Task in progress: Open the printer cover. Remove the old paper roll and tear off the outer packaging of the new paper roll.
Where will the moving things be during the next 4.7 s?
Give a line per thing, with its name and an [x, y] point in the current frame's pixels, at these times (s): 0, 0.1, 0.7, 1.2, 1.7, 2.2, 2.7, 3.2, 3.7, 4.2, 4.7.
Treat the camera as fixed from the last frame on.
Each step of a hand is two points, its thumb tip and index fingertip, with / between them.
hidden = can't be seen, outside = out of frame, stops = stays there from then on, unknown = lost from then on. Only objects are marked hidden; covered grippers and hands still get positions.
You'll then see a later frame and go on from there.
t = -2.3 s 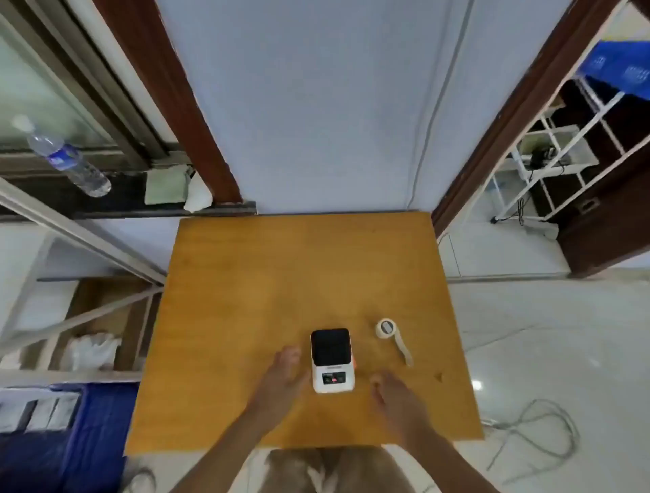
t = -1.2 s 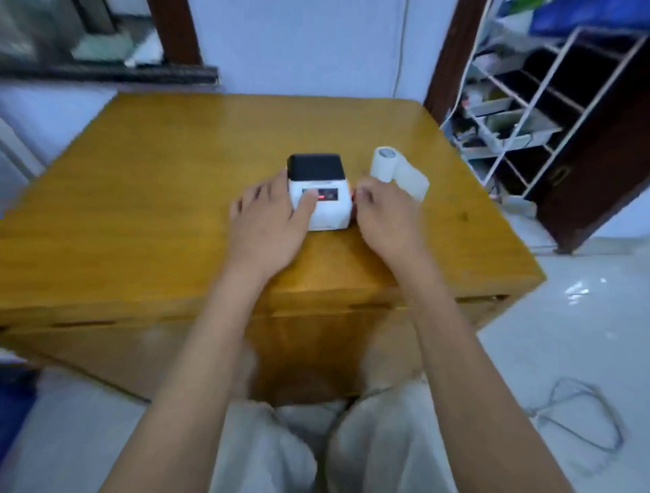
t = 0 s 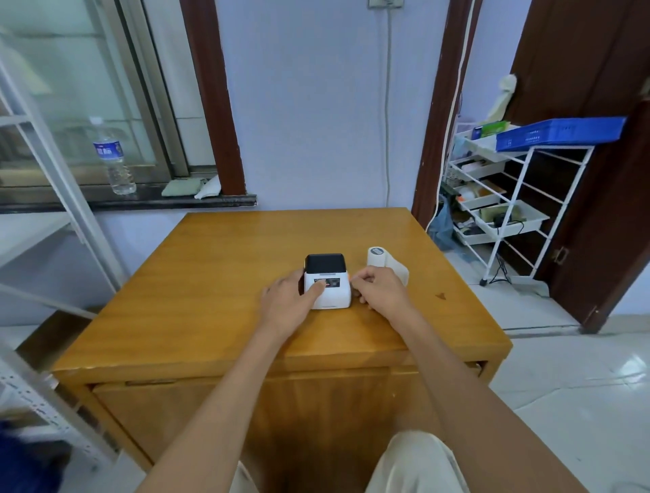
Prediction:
black hinged printer cover: [325, 263] [325, 263] [325, 263] [325, 263] [325, 251] [328, 241] stops
thin white paper roll: hidden hidden hidden hidden [329, 266] [329, 266] [329, 266] [329, 268] [336, 261] [379, 273] [368, 274]
right hand: [354, 280]/[350, 285] [355, 282]/[351, 286] [355, 280]/[352, 287] [359, 276]/[356, 286] [346, 244]/[352, 295] [345, 229]/[356, 284] [347, 254]/[362, 288] [331, 271]/[331, 270] [343, 263]/[345, 255] [376, 281]/[384, 275] [374, 275]/[386, 278]

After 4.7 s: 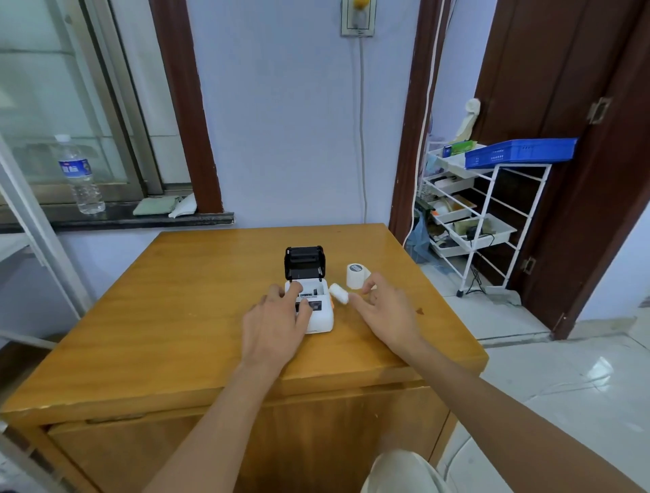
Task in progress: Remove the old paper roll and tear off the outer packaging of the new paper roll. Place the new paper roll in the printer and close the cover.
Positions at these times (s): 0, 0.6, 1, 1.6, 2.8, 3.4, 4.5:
thick white paper roll with sticker: [356, 275] [355, 271] [369, 263] [332, 410] [337, 485] [326, 407] [306, 288]
left hand: [300, 295]/[295, 287] [298, 298]/[298, 297] [300, 302]/[296, 285] [342, 418]/[344, 404] [345, 476]/[365, 464] [312, 391]/[338, 395] [305, 300]/[291, 295]
right hand: [353, 292]/[365, 295] [342, 276]/[355, 269] [355, 272]/[362, 244] [355, 415]/[350, 386] outside/[315, 463] [323, 430]/[315, 386] [307, 288]/[301, 283]

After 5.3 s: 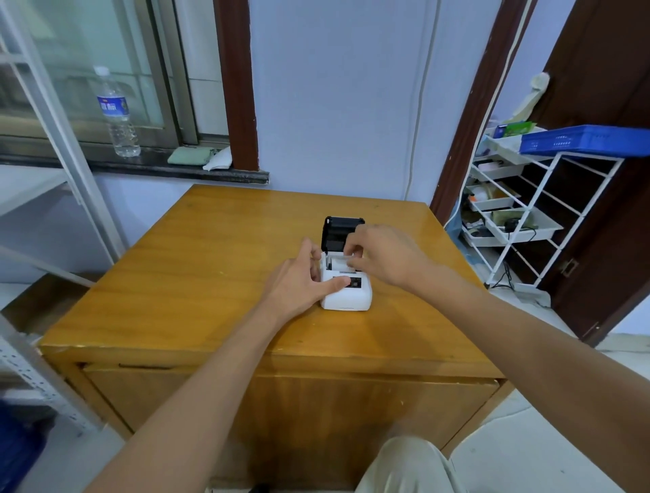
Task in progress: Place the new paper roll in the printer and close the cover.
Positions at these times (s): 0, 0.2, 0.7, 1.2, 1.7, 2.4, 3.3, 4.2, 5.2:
black hinged printer cover: [341, 233] [341, 233] [341, 233] [343, 237] [343, 254] stops
left hand: [348, 278]/[317, 261] [349, 279]/[319, 258] [343, 275]/[321, 259] [345, 277]/[320, 255] [345, 276]/[318, 256] [350, 282]/[325, 248] [334, 273]/[324, 249] stops
right hand: [349, 258]/[348, 254] [348, 268]/[351, 274] [361, 252]/[347, 243] [363, 228]/[353, 217] [363, 258]/[355, 254] [350, 268]/[360, 261] [368, 276]/[364, 257] [360, 277]/[357, 254] [359, 277]/[361, 260]

